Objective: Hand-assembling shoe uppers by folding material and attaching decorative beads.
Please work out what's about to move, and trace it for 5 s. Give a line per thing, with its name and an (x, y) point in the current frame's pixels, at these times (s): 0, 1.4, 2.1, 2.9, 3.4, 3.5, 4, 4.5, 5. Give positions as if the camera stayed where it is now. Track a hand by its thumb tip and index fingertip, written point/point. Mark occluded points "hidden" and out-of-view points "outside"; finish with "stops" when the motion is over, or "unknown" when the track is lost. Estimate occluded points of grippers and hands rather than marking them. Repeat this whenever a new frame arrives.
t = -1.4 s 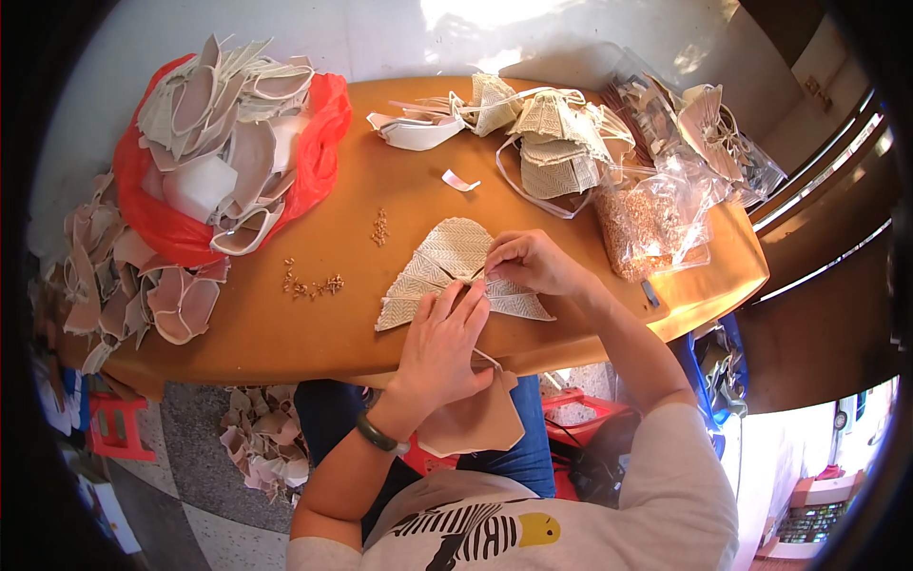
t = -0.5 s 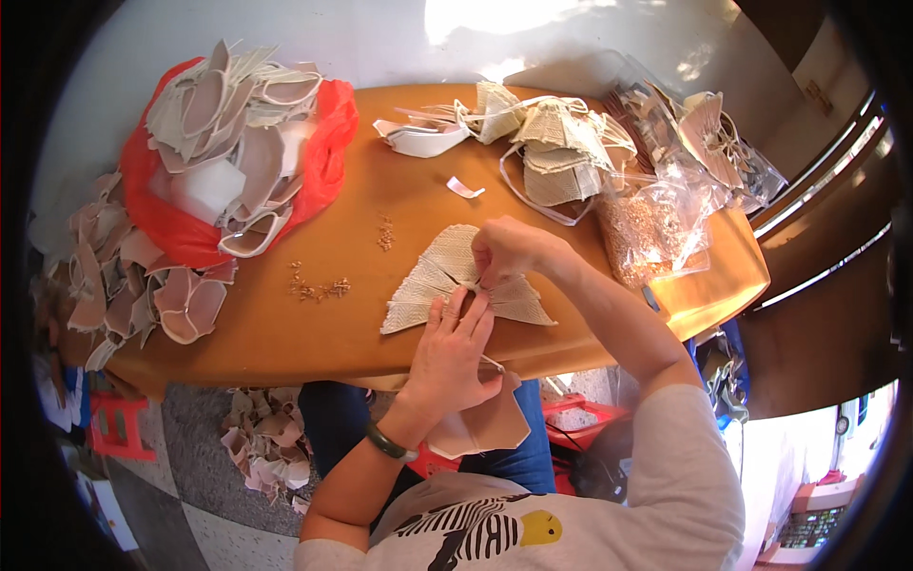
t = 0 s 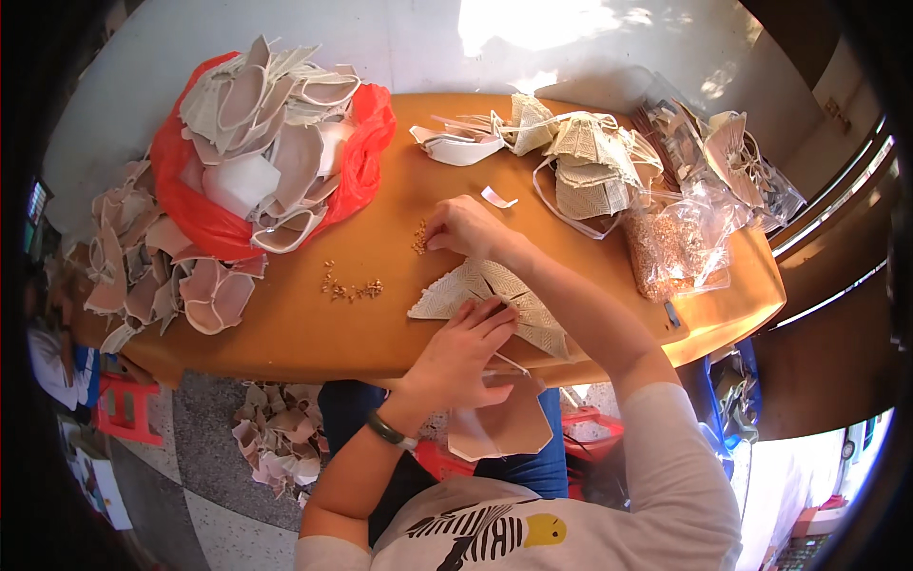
right hand: (435, 244)/(431, 239) (508, 293)/(505, 285) (433, 227)/(428, 220) (495, 291)/(491, 285) (492, 290)/(488, 284) (492, 291)/(488, 284) (494, 292)/(488, 286) (492, 287)/(491, 275) (495, 291)/(490, 285)

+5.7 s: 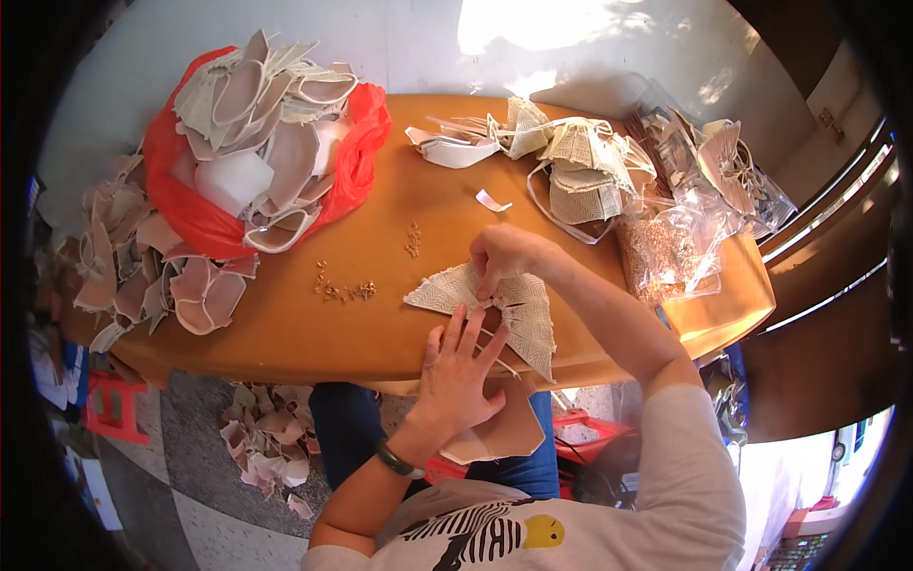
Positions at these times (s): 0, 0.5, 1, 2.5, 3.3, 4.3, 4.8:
right hand: (486, 295)/(488, 274) (425, 234)/(420, 229) (478, 297)/(474, 294) (473, 300)/(469, 291) (443, 223)/(440, 220) (465, 308)/(460, 299) (464, 309)/(461, 299)

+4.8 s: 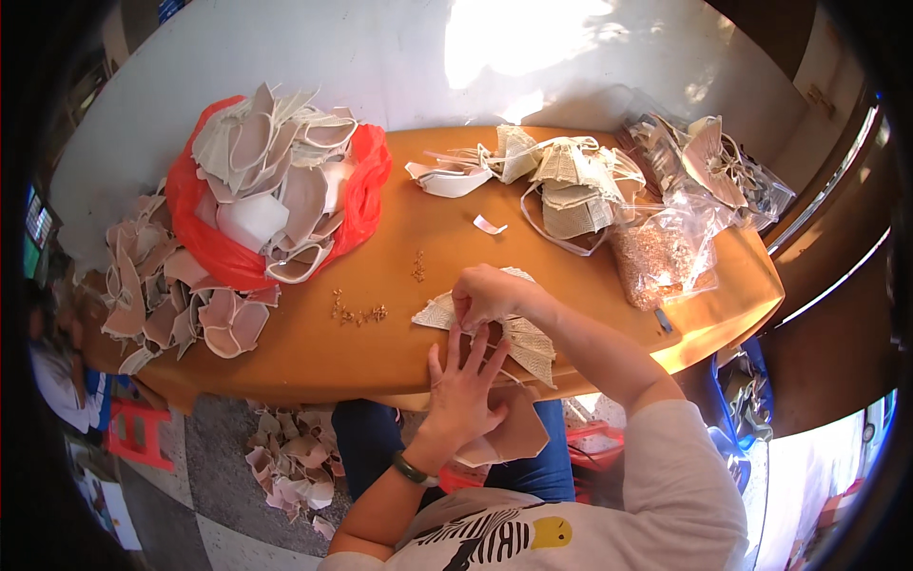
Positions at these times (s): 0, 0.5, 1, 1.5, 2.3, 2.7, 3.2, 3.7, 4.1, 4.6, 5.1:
woven cream shoe upper with pink heel piece: (494, 325) (494, 334) (509, 390) (298, 74) (289, 98) (298, 93) (272, 116) stops
red plastic bag of shoe uppers: (277, 194) (277, 194) (277, 194) (277, 194) (294, 161) (310, 148) (306, 157) (299, 148) (309, 159) (291, 160) (277, 160)
pink shoe upper with cream trim: (298, 260) (298, 260) (298, 260) (298, 260) (298, 260) (298, 260) (298, 260) (298, 260) (363, 230) (315, 196) (309, 203)
left hand: (500, 405)/(508, 342) (489, 389)/(505, 346) (487, 400)/(483, 375) (261, 67)/(271, 54) (308, 159)/(317, 122) (311, 110)/(322, 96) (244, 174)/(233, 186) (189, 123)/(188, 133) (254, 172)/(255, 182) (191, 152)/(193, 156) (152, 125)/(154, 120)
right hand: (469, 325)/(466, 316) (524, 381)/(532, 369) (506, 390)/(507, 381) (555, 279)/(555, 273) (383, 33)/(384, 40) (347, 26)/(352, 22) (375, 139)/(388, 139) (387, 74)/(386, 84) (384, 251)/(371, 231) (309, 193)/(315, 173) (436, 169)/(436, 161)

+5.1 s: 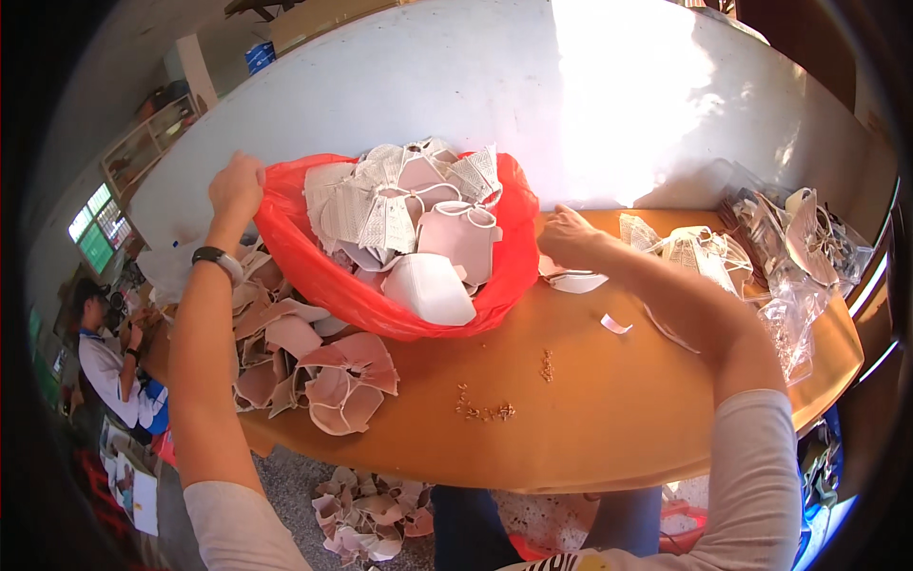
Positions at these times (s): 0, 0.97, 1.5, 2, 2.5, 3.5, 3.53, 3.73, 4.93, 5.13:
red plastic bag of shoe uppers: (399, 246) (396, 229) (393, 273) (442, 249) (410, 193) (405, 232) (409, 230) (402, 222) (412, 248) (426, 241)
shoe upper with white and pink heel piece: (573, 276) (573, 276) (573, 276) (573, 276) (573, 276) (586, 267) (590, 265) (586, 268) hidden hidden
bundle of woven cream shoe uppers: (702, 260) (702, 260) (702, 260) (702, 260) (702, 260) (702, 260) (702, 260) (702, 260) (702, 260) (712, 290)
left hand: (254, 185)/(255, 179) (231, 171)/(225, 162) (252, 238)/(276, 229) (260, 153)/(264, 161) (213, 88)/(219, 84) (473, 305)/(500, 289) (477, 297)/(502, 281) (484, 267)/(505, 250) (354, 334)/(330, 299) (373, 355)/(349, 313)
right hand: (560, 263)/(559, 254) (527, 110)/(527, 105) (492, 193)/(505, 181) (536, 168)/(525, 145) (525, 13)/(531, 12) (607, 292)/(607, 294) (610, 291)/(609, 293) (606, 294)/(602, 296) (581, 248)/(577, 209) (671, 269)/(669, 225)

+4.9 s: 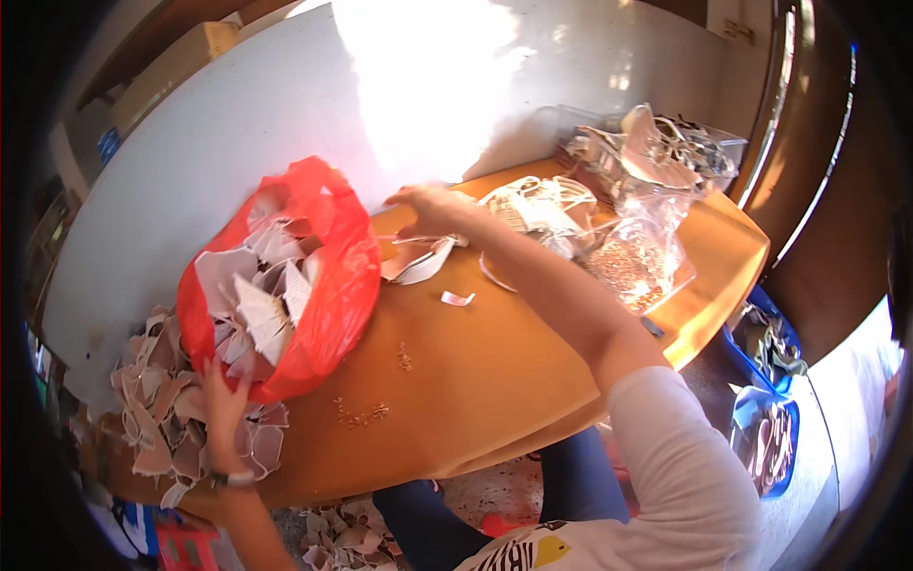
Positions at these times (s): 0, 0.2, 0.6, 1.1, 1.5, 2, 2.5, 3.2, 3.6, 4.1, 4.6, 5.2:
bundle of woven cream shoe uppers: (539, 214) (550, 234) (545, 133) (570, 109) (557, 118) (536, 199) (518, 220) stops
long white ribbon strip: (494, 278) (494, 278) (523, 152) (663, 225) (452, 355) (398, 479) (368, 513) outside outside (366, 524) (408, 550) (394, 497)
left hand: (246, 380)/(217, 355) (261, 393)/(229, 362) (350, 375)/(323, 328) (519, 258)/(496, 239) (448, 411)/(467, 413) outside outside outside outside outside (419, 565)/(397, 543) (448, 511)/(443, 514)
right hand: (408, 236)/(397, 201) (511, 226)/(502, 185) (523, 103)/(528, 90) (534, 38)/(511, 17) (535, 84)/(531, 66) (525, 173)/(525, 152) (467, 556)/(441, 545) (482, 527)/(486, 524) (498, 500)/(499, 498) (404, 563)/(403, 560) (437, 549)/(435, 546) (622, 403)/(620, 403)

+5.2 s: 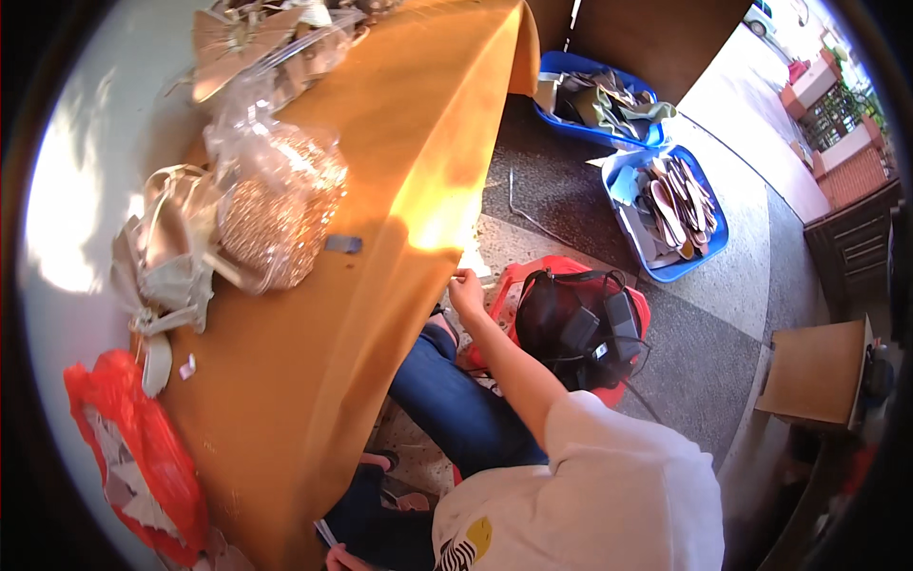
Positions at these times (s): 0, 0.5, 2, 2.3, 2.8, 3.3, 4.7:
long white ribbon strip: (327, 535) hidden hidden hidden (330, 371) (324, 480) outside
short pale ribbon strip: (525, 217) (525, 217) (525, 217) (519, 207) (483, 220) (350, 455) outside
left hand: (335, 547)/(342, 545) (322, 331)/(313, 337) (333, 298)/(323, 304) (333, 306)/(323, 313) (339, 364)/(312, 383) (324, 497)/(339, 497) outside
right hand: (447, 281)/(447, 280) (518, 244)/(526, 249) (545, 261)/(546, 256) (530, 246)/(532, 245) (445, 244)/(452, 247) (416, 385)/(418, 376) outside

